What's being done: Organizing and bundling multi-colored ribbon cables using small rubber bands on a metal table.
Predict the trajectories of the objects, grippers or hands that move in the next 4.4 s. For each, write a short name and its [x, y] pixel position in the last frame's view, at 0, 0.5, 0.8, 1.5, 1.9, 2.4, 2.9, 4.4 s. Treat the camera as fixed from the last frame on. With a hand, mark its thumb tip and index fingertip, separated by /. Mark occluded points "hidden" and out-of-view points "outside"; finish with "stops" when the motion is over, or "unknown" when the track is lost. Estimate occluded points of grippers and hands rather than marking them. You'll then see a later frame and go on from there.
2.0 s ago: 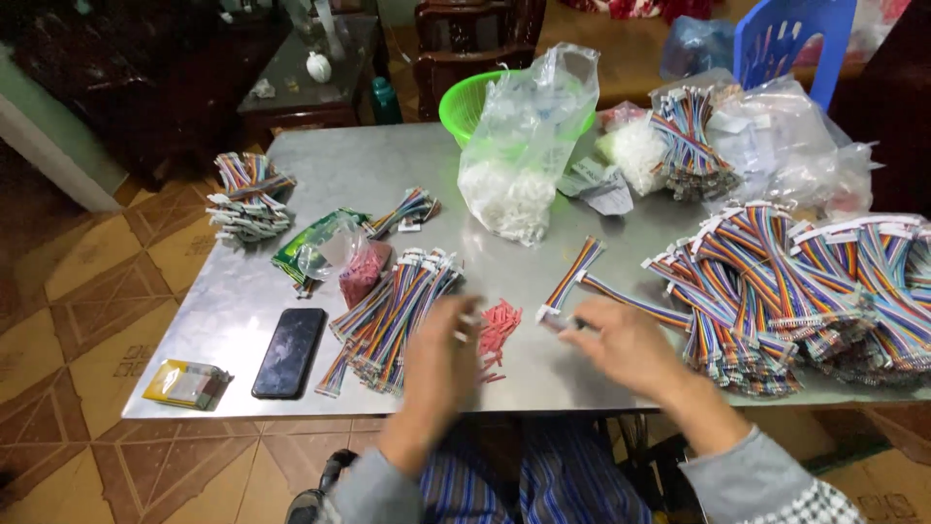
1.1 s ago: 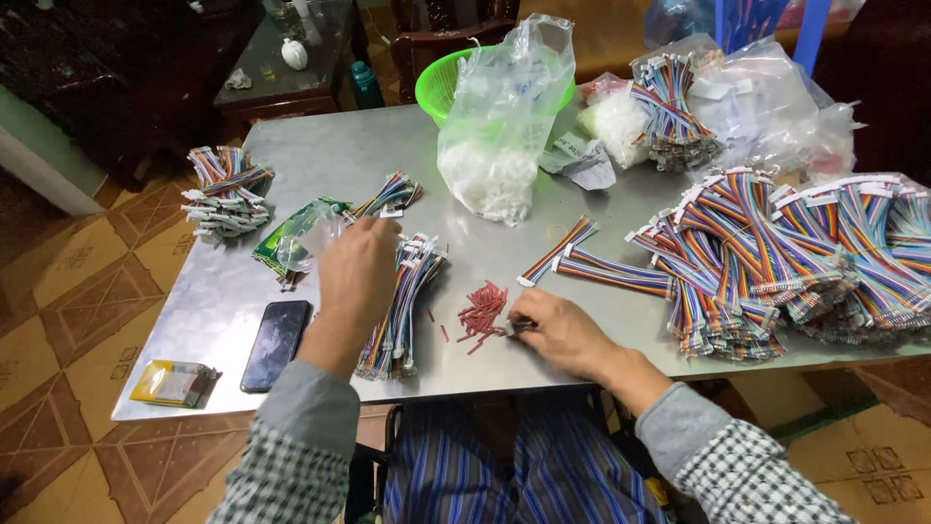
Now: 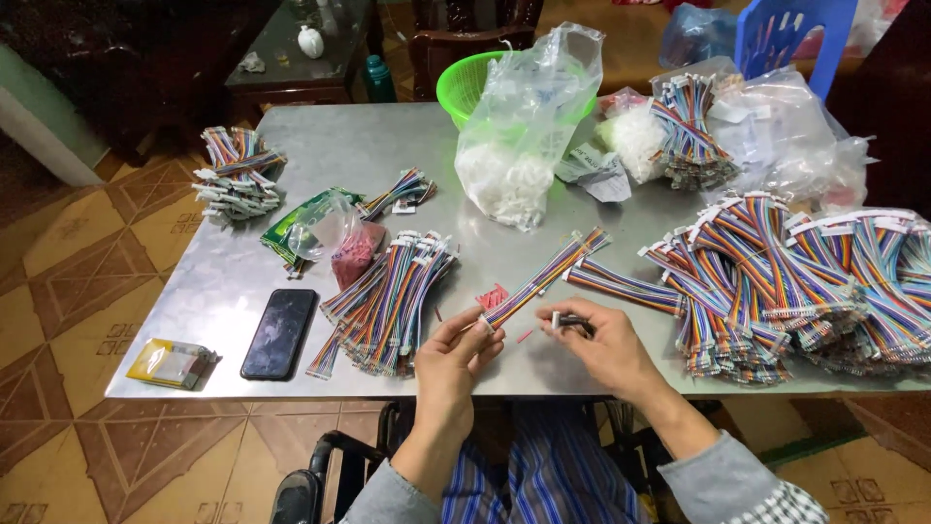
small black tool with white tip: [570, 322] [550, 354] [548, 353] [536, 357] [536, 356] [583, 317] [631, 278] [571, 345]
rainbow ribbon cable: [543, 279] [589, 314] [587, 323] [571, 326] [571, 323] [571, 319] [600, 273] [643, 284]
left hand: [485, 325]/[482, 312] [510, 341]/[509, 327] [517, 348]/[521, 336] [521, 352]/[522, 341] [521, 356]/[522, 346] [512, 349]/[512, 340] [442, 273]/[442, 259] [506, 330]/[505, 317]
right hand: [546, 329]/[537, 318] [552, 357]/[522, 324] [523, 358]/[513, 335] [533, 358]/[548, 368] [531, 357]/[542, 364] [524, 359]/[536, 366] [609, 304]/[617, 284] [560, 349]/[545, 314]

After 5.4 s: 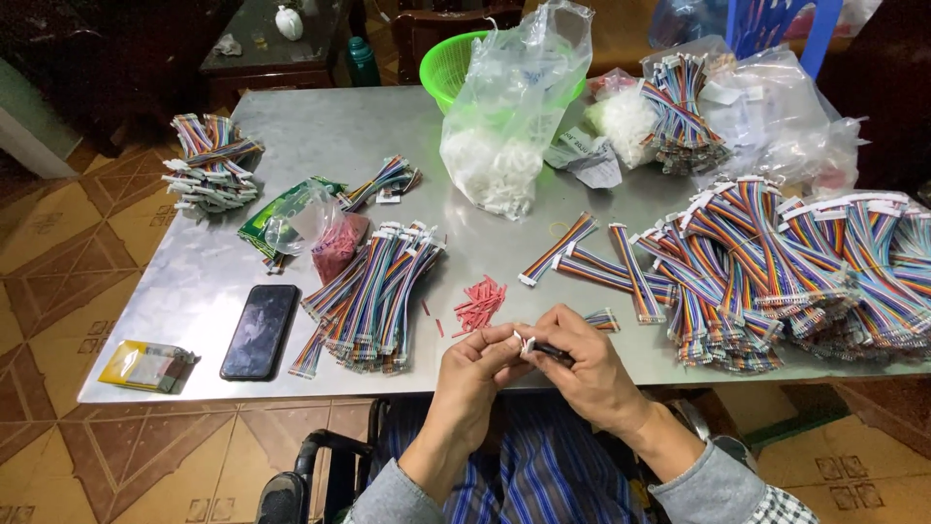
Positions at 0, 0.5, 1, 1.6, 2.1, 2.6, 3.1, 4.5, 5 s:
small black tool with white tip: [547, 349] [548, 338] [547, 323] [534, 350] [529, 348] [531, 347] [623, 261] [580, 242] [564, 180]
rainbow ribbon cable: [588, 325] [594, 318] [573, 320] [570, 316] [566, 307] [570, 306] hidden hidden hidden
left hand: [518, 339]/[523, 325] [514, 337]/[520, 324] [511, 340]/[510, 329] [517, 345]/[516, 334] [514, 343]/[513, 332] [515, 347]/[516, 337] [540, 296]/[541, 269] [514, 395]/[523, 374] [366, 407]/[377, 396]
right hand: [526, 350]/[513, 320] [518, 351]/[513, 322] [522, 352]/[521, 321] [527, 349]/[543, 359] [524, 350]/[541, 362] [524, 349]/[538, 352] [608, 281]/[624, 267] [583, 249]/[569, 240] [572, 197]/[560, 179]

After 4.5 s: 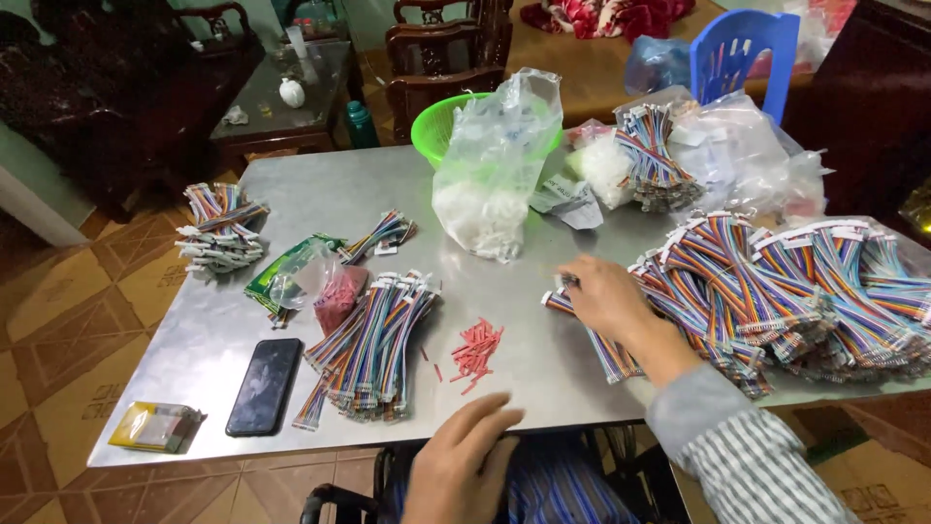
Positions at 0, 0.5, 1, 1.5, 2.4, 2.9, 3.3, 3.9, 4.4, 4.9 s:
small black tool with white tip: [567, 279] [549, 222] [543, 238] [553, 299] [497, 367] [541, 350] [540, 380] [525, 402] [521, 400] [524, 407]
rainbow ribbon cable: hidden hidden hidden hidden hidden [457, 293] [544, 357] [504, 399] [500, 397] [585, 399]
left hand: [509, 435]/[516, 412] [366, 457]/[376, 445] [369, 444]/[378, 434] [372, 403]/[373, 391] [350, 275]/[350, 248] [393, 343]/[387, 323] [475, 385]/[475, 371] [492, 394]/[497, 381] stops
right hand: [571, 286]/[558, 279] [557, 237]/[545, 221] [549, 242]/[556, 244] [544, 315]/[552, 299] [499, 374]/[496, 363] [521, 363]/[512, 356] [520, 388]/[501, 361] [496, 410]/[490, 379] [504, 407]/[496, 384] [497, 414]/[491, 383]

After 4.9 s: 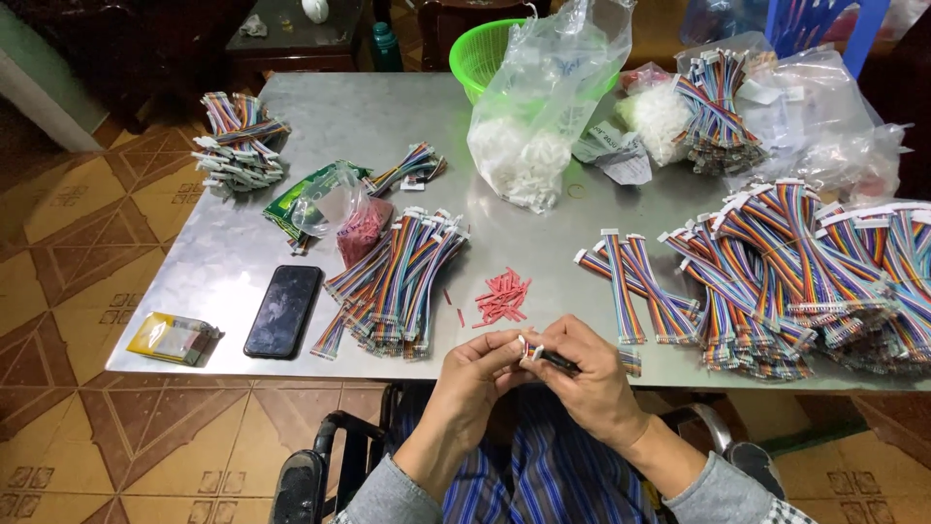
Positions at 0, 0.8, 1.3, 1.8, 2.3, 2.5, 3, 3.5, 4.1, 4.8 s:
small black tool with white tip: [554, 358] [541, 354] [538, 352] [565, 334] [578, 313] [550, 326] [601, 300] [568, 345] [555, 356] [542, 351]
rainbow ribbon cable: [618, 358] [608, 345] [586, 331] [537, 338] hidden hidden hidden hidden hidden hidden
rainbow ribbon cable: hidden hidden hidden hidden hidden [426, 219] [491, 247] [603, 314] [618, 338] [598, 330]
left hand: [521, 345]/[527, 334] [521, 350]/[524, 341] [517, 345]/[517, 334] [514, 338]/[514, 327] [423, 232]/[410, 211] [421, 224]/[416, 206] [422, 237]/[431, 216] [519, 327]/[517, 313] [531, 337]/[533, 322] [529, 341]/[528, 328]
right hand: [525, 362]/[522, 331] [533, 355]/[539, 365] [534, 355]/[552, 368] [548, 348]/[556, 332] [567, 322]/[566, 308] [536, 339]/[535, 325] [585, 308]/[576, 297] [567, 349]/[548, 310] [538, 356]/[527, 317] [539, 351]/[552, 363]

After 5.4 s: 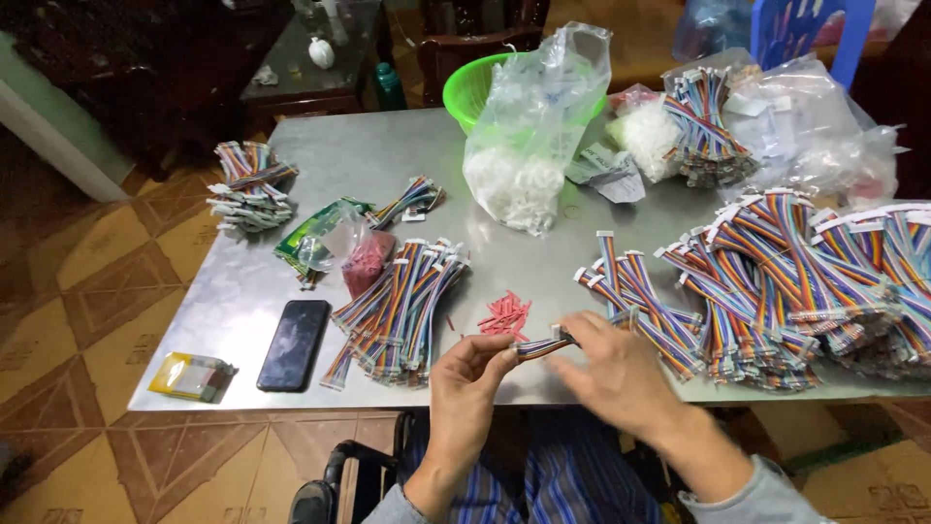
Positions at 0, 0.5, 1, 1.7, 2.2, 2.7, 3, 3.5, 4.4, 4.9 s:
small black tool with white tip: [564, 335] [604, 306] [537, 331] [610, 345] [562, 370] [550, 374] [556, 367] [548, 366] [570, 343] [627, 299]
rainbow ribbon cable: hidden hidden [418, 222] [539, 299] [607, 336] [602, 347] [601, 348] [593, 344] [551, 351] [610, 294]
left hand: [517, 352]/[516, 339] [423, 266]/[401, 249] [420, 238]/[415, 216] [484, 315]/[486, 294] [525, 358]/[524, 343] [527, 363]/[530, 353] [527, 362]/[527, 350] [528, 365]/[529, 355] [511, 358]/[513, 345] [458, 260]/[444, 257]
right hand: [543, 367]/[556, 328] [589, 323]/[591, 307] [536, 343]/[533, 335] [577, 356]/[570, 336] [558, 369]/[537, 339] [535, 380]/[519, 345] [546, 367]/[560, 382] [542, 371]/[559, 381] [550, 370]/[559, 333] [608, 315]/[615, 296]

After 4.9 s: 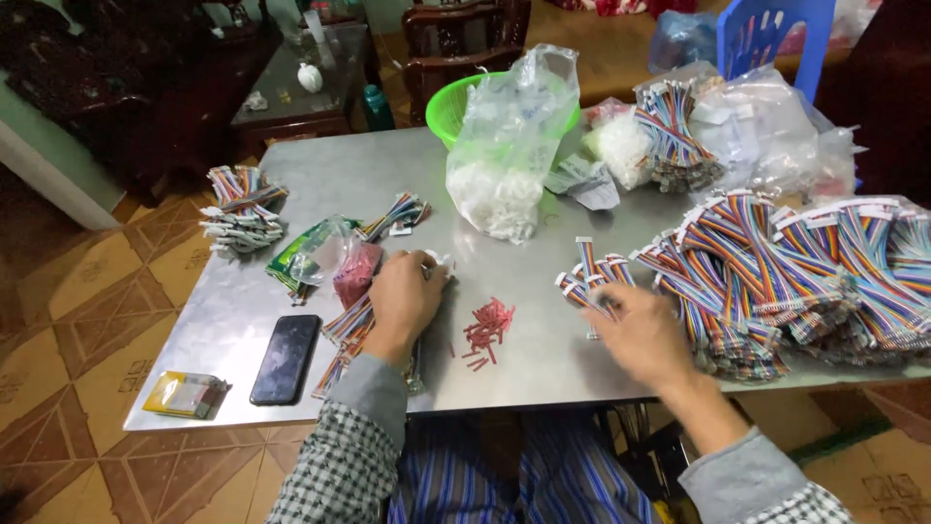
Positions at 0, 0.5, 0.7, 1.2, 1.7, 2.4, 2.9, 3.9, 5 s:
small black tool with white tip: [604, 300] [506, 351] [511, 345] [553, 325] [554, 334] [550, 359] [542, 365] [530, 367] [550, 339]
rainbow ribbon cable: hidden hidden [405, 216] [468, 240] [501, 301] [574, 331] [587, 336] [569, 337] hidden
left hand: [444, 270]/[431, 268] [412, 246]/[417, 239] [400, 221]/[404, 214] [426, 300]/[422, 282] [472, 346]/[467, 333] [506, 359]/[504, 344] [510, 363]/[515, 351] [511, 368]/[510, 357] [441, 261]/[437, 257]
right hand: [587, 316]/[593, 298] [507, 356]/[498, 350] [510, 352]/[504, 342] [541, 339]/[540, 328] [552, 340]/[529, 327] [544, 367]/[518, 330] [514, 376]/[505, 346] [526, 371]/[543, 382] [541, 351]/[539, 340]

